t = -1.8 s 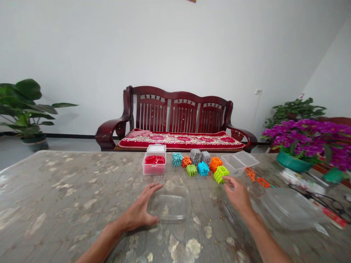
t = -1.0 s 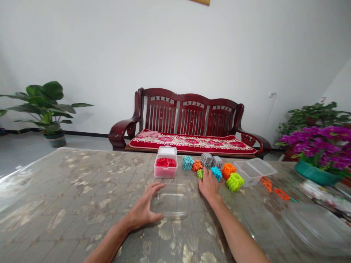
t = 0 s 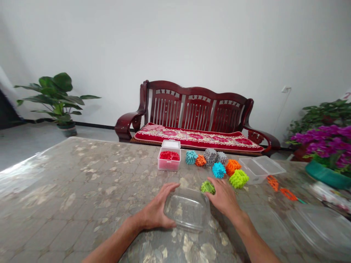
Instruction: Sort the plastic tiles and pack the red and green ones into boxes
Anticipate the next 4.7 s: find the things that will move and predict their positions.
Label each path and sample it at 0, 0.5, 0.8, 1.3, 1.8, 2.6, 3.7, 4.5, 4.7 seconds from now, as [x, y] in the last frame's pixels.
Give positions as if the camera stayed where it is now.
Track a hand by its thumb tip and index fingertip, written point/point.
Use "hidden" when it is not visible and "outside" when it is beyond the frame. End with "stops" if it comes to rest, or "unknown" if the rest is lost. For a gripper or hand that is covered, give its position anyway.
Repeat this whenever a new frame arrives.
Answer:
green square frame tile: [207, 186] [183, 201] [175, 208] stops
solid green tile: hidden [210, 188] [210, 188] [207, 189] [208, 187] [195, 214] stops
small stack of green tiles: [207, 190] hidden hidden hidden hidden [207, 190] [184, 207] stops
left hand: [173, 228]/[179, 186] [180, 231]/[178, 182] [180, 232]/[177, 181] [178, 229]/[178, 181] stops
right hand: [208, 192]/[207, 179] [193, 208]/[183, 189] [191, 201]/[181, 188] [210, 189]/[209, 177] [211, 192]/[206, 179] [213, 188]/[208, 184] [191, 203]/[183, 198] [192, 210]/[186, 219] unknown

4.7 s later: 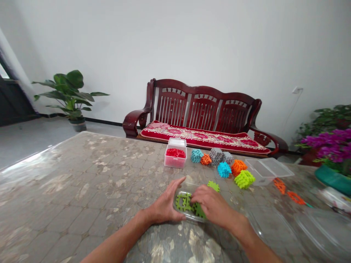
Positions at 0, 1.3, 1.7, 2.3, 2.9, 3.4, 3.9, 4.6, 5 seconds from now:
solid green tile: [213, 186] [213, 186] [212, 187] [217, 186] [191, 197] [184, 199] stops
lime window tile: [245, 177] [245, 177] [245, 177] [245, 177] [245, 177] [245, 177] [245, 177] [226, 179] [207, 203]

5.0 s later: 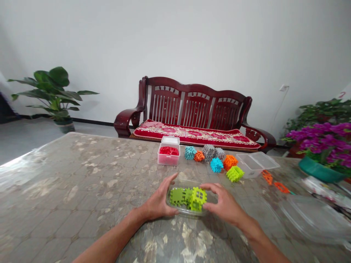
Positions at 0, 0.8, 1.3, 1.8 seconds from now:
lime window tile: [199, 197] [178, 197] stops
lime square frame tile: [235, 172] [233, 173] [234, 172] [209, 177]
right hand: [208, 205]/[200, 188] [229, 171]/[228, 165] [235, 173]/[240, 168] [214, 184]/[212, 172]

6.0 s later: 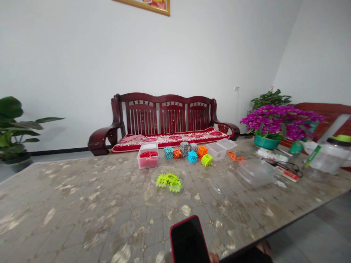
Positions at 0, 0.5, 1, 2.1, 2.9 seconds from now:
smartphone in red case: hidden [185, 255] [186, 257] [184, 247] [183, 243]

